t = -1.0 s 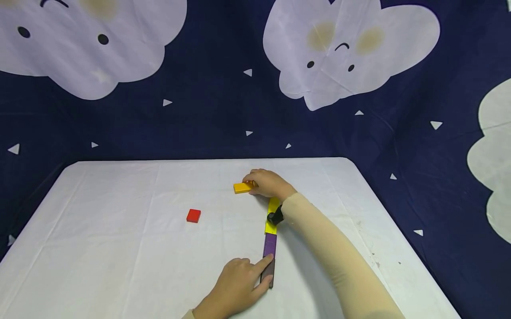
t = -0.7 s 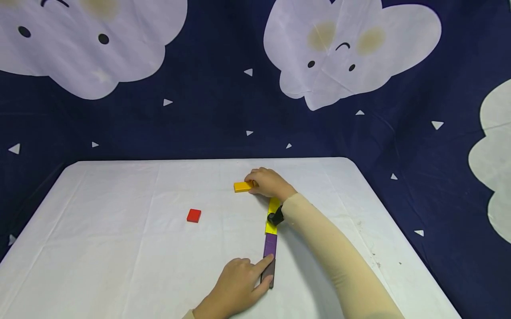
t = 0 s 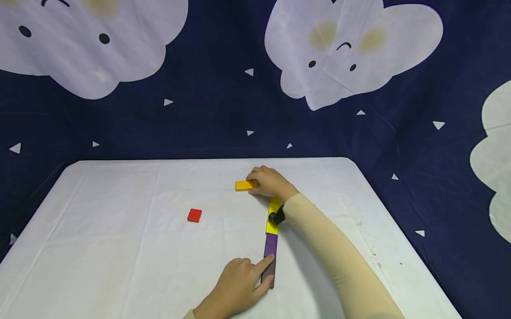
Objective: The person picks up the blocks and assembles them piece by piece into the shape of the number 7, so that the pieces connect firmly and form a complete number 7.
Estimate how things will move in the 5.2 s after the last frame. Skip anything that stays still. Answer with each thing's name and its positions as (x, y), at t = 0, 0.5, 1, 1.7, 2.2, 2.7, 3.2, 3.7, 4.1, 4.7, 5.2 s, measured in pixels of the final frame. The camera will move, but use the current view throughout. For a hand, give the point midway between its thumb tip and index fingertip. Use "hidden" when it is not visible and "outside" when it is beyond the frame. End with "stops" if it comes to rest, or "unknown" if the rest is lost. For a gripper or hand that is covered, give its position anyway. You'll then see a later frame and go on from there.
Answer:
red square block: (194, 215) (194, 215) (194, 215) (194, 217) (203, 204) (219, 187) (223, 184) (228, 183) (228, 183) (230, 185) (231, 186)
right hand: (247, 187) (215, 196) (197, 216) (191, 225) (201, 206) (219, 189) (223, 186) (227, 184) (226, 185) (224, 187) (226, 189)

